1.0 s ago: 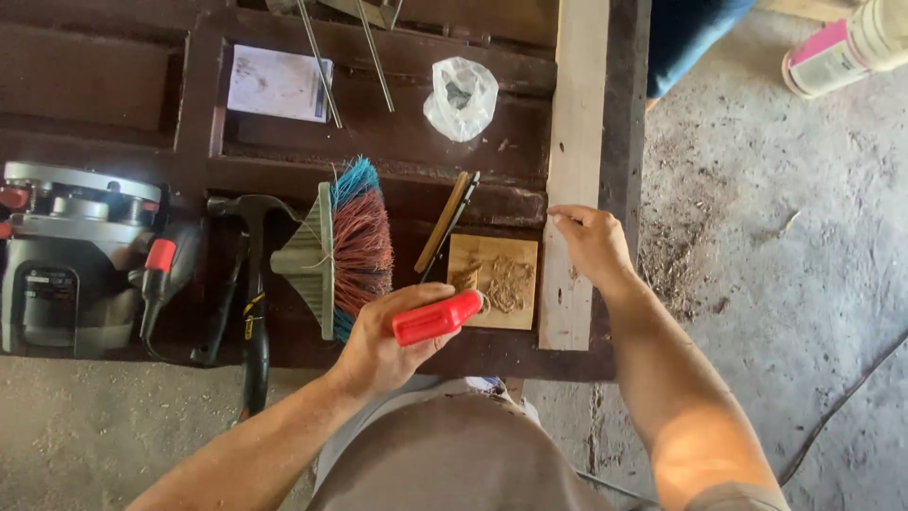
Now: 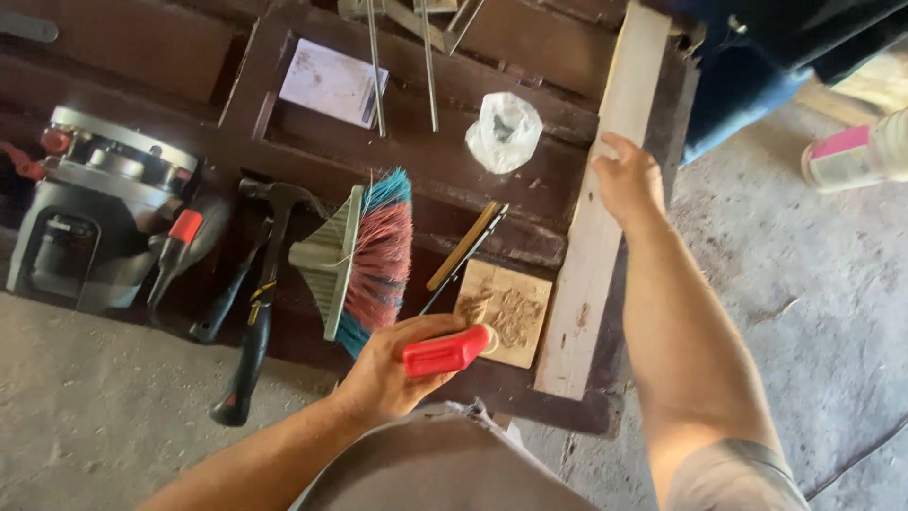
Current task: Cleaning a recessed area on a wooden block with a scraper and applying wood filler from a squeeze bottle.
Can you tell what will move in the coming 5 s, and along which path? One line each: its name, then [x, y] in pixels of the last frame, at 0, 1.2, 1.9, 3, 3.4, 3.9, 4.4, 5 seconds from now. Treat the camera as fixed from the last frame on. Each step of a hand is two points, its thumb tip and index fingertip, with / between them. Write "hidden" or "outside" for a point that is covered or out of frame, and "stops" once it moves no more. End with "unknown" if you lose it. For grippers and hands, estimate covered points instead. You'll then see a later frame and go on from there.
red squeeze bottle with white nozzle: [445, 352] [559, 350] [553, 348] [550, 340] [560, 344] [552, 352] [472, 420] [325, 440]
small metal scraper blade: [606, 150] hidden hidden [576, 365] [582, 365] [586, 379] hidden hidden
left hand: [465, 366]/[464, 328] [557, 381]/[550, 353] [562, 373]/[546, 357] [553, 354]/[545, 346] [573, 367]/[566, 353] [560, 369]/[561, 349] [482, 392]/[508, 388] [300, 485]/[368, 440]
right hand: [602, 164]/[602, 139] [546, 364]/[566, 340] [543, 357]/[560, 340] [542, 349]/[563, 337] [549, 346]/[568, 341] [550, 364]/[568, 352] [486, 433]/[472, 423] [480, 435]/[484, 436]

